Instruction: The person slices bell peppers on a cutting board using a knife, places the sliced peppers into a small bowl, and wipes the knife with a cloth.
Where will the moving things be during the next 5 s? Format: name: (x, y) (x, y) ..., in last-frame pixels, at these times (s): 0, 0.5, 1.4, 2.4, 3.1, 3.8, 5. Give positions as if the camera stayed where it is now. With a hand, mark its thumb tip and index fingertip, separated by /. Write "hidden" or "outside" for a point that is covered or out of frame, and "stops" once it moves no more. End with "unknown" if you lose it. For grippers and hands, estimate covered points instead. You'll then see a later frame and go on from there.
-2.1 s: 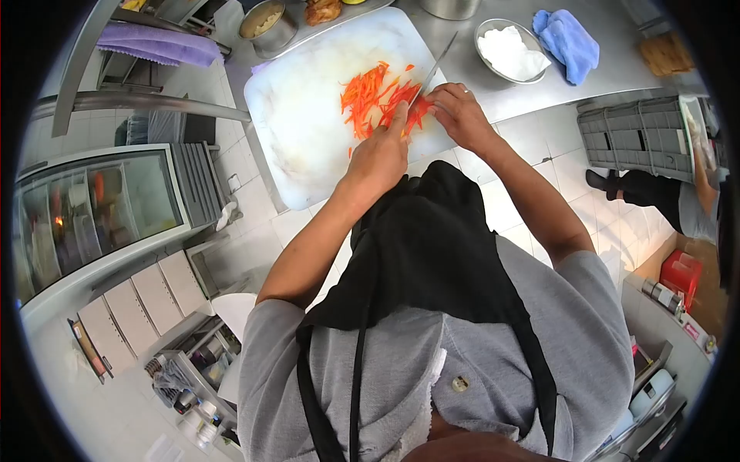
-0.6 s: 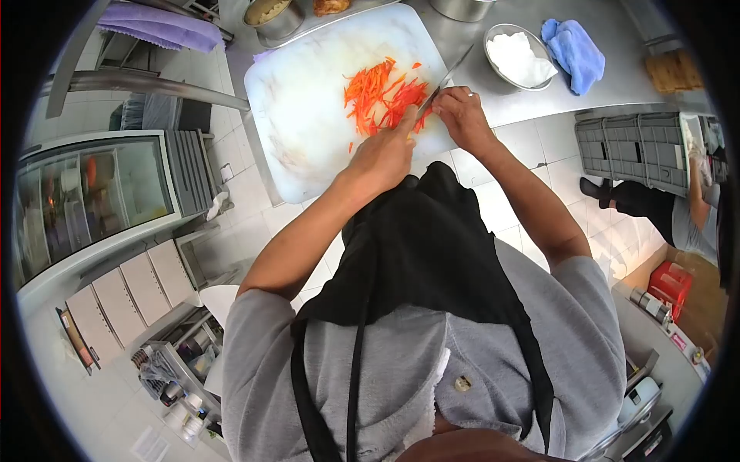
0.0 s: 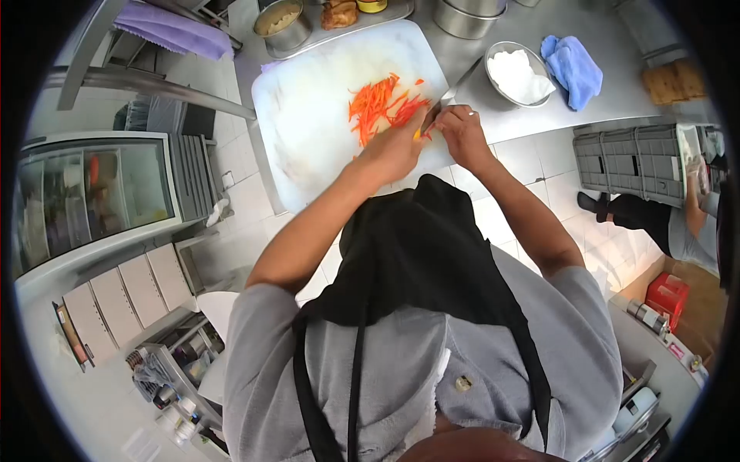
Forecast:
knife with yellow handle: (437, 107) (403, 89) (346, 92) (380, 153) (383, 128) (397, 118) (404, 143)
small red bell pepper piece: hidden hidden (435, 123) (392, 53) (403, 131) (403, 133) hidden
left hand: (425, 144)/(418, 109) (386, 119)/(392, 84) (338, 132)/(333, 98) (360, 187)/(366, 152) (369, 165)/(368, 134) (379, 149)/(384, 118) (392, 172)/(397, 139)
right hand: (442, 126)/(438, 124) (428, 94)/(427, 88) (444, 132)/(444, 115) (393, 56)/(390, 50) (424, 139)/(422, 129) (414, 133)/(410, 128) (391, 87)/(382, 81)

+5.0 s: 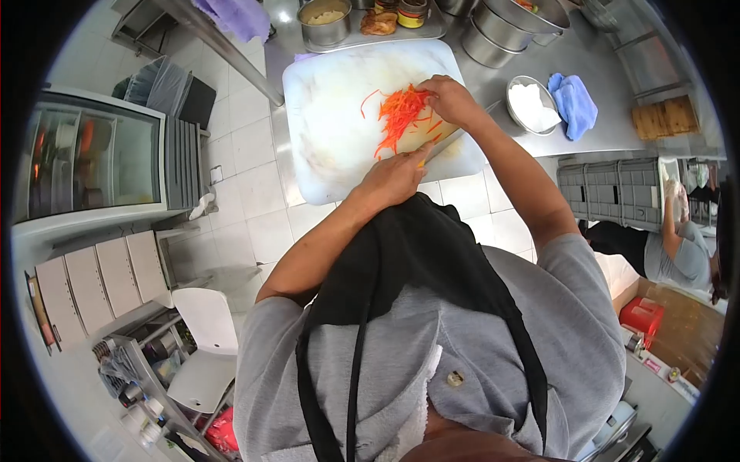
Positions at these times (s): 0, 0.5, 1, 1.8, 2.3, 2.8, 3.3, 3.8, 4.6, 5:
knife with yellow handle: (437, 148) (431, 142) (415, 127) (447, 140) (424, 112) (394, 132) (300, 124) (356, 87) (358, 102) (358, 102)
small steel bowl lined with paper towel: (532, 105) (532, 105) (532, 105) (532, 105) (532, 105) (532, 105) (532, 105) (532, 105) (496, 110) (437, 119)
pile of red bell pepper strips: (402, 111) (402, 111) (402, 111) (402, 111) (402, 111) (402, 111) (402, 111) (402, 111) (410, 118) (425, 62)
left hand: (423, 172)/(430, 143) (420, 165)/(421, 137) (403, 157)/(396, 129) (424, 170)/(420, 141) (408, 141)/(402, 108) (374, 157)/(362, 130) (279, 174)/(262, 163) (392, 118)/(370, 97) (403, 119)/(411, 107) (427, 65)/(428, 47)
right hand: (427, 97)/(418, 90) (436, 92)/(430, 88) (448, 136)/(441, 132) (447, 142)/(447, 138) (441, 132)/(442, 123) (384, 165)/(378, 112) (432, 119)/(428, 96) (531, 131)/(522, 136) (515, 133)/(509, 137) (465, 133)/(458, 137)

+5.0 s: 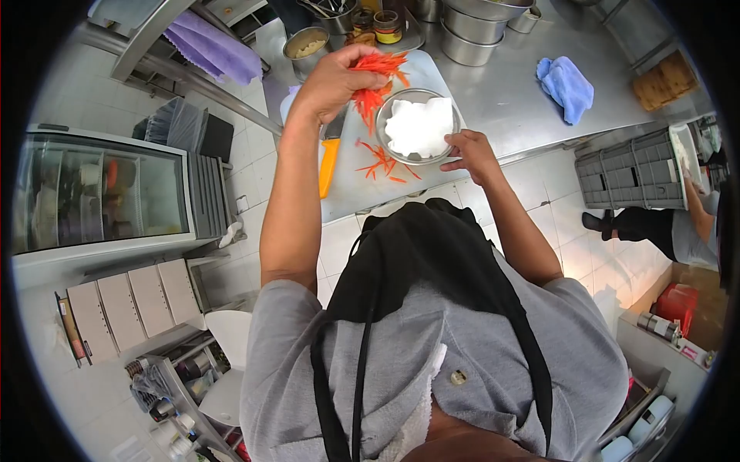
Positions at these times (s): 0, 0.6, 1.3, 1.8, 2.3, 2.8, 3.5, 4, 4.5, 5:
small steel bowl lined with paper towel: (417, 127) (426, 130) (436, 139) (443, 143) (443, 143) (443, 143) (441, 140) (469, 117) (506, 141) (457, 214)
pile of red bell pepper strips: (377, 76) (437, 133) (460, 139) (444, 143) (444, 143) (444, 143) (441, 138) (470, 117) (506, 141) (458, 214)
left hand: (385, 79)/(385, 61) (423, 133)/(428, 127) (458, 138)/(460, 128) (459, 121)/(456, 117) (442, 120)/(439, 110) (436, 122)/(440, 116) (425, 108)/(431, 106) (395, 124)/(403, 125) (410, 145)/(409, 139) (403, 140)/(387, 134)
right hand: (447, 136)/(444, 141) (452, 139)/(448, 145) (464, 149)/(459, 154) (464, 123)/(467, 119) (465, 124)/(466, 125) (469, 126)/(469, 117) (465, 129)/(463, 112) (500, 126)/(494, 135) (533, 157)/(527, 164) (483, 219)/(479, 228)

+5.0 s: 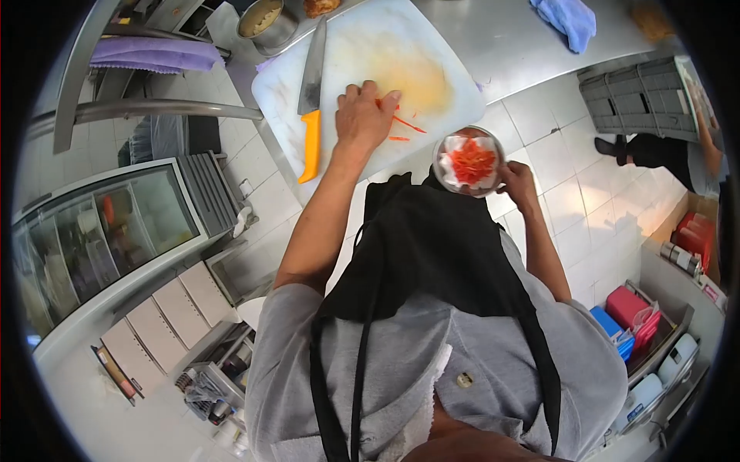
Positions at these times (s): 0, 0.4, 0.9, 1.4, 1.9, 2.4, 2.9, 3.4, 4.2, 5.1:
knife with yellow handle: (309, 100) (309, 100) (309, 100) (309, 100) (309, 100) (309, 100) (309, 100) (309, 95) (339, 222) (244, 327)
small steel bowl lined with paper towel: (469, 162) (446, 170) (437, 173) (434, 172) (490, 180) (267, 2) (250, 11) stops
pile of red bell pepper strips: (471, 162) (449, 172) (437, 171) (434, 172) (490, 180) (271, 4) (252, 12) stops
blue cloth: (567, 20) (567, 20) (567, 20) (567, 20) (567, 20) (567, 20) (567, 20) outside (458, 13) (312, 379)
left hand: (394, 96)/(375, 92) (441, 155)/(438, 148) (408, 139)/(407, 137) (405, 148)/(410, 145) (390, 150)/(397, 146) (340, 242)/(350, 230) (378, 238)/(377, 234) (346, 128)/(337, 125) (373, 275)/(354, 263) (330, 349)/(307, 366)
right hand: (499, 165)/(496, 174) (466, 172)/(470, 181) (465, 173)/(467, 181) (460, 173)/(462, 181) (521, 186)/(519, 199) outside/(294, 0) outside/(458, 0) (526, 5)/outside (457, 25)/(453, 15) (289, 335)/(286, 338)

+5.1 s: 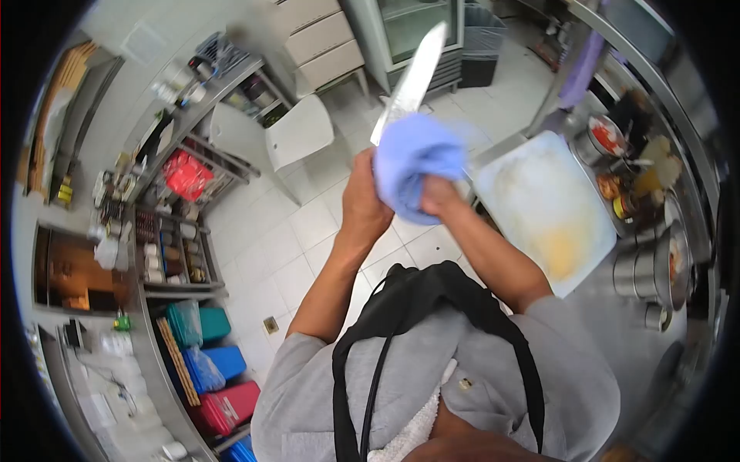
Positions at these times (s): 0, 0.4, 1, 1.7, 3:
knife with yellow handle: (402, 104) (455, 111) (370, 199) (534, 214) (564, 153)
blue cloth: (419, 162) (430, 153) (521, 171) (590, 295) (609, 170)
left hand: (393, 182)/(380, 158) (429, 188)/(422, 160) (362, 242)/(349, 225) (499, 236)/(505, 215) (406, 109)/(411, 109)
right hand: (421, 146)/(400, 142) (433, 129)/(424, 129) (500, 187)/(496, 167) (571, 320)/(582, 308) (455, 90)/(459, 95)

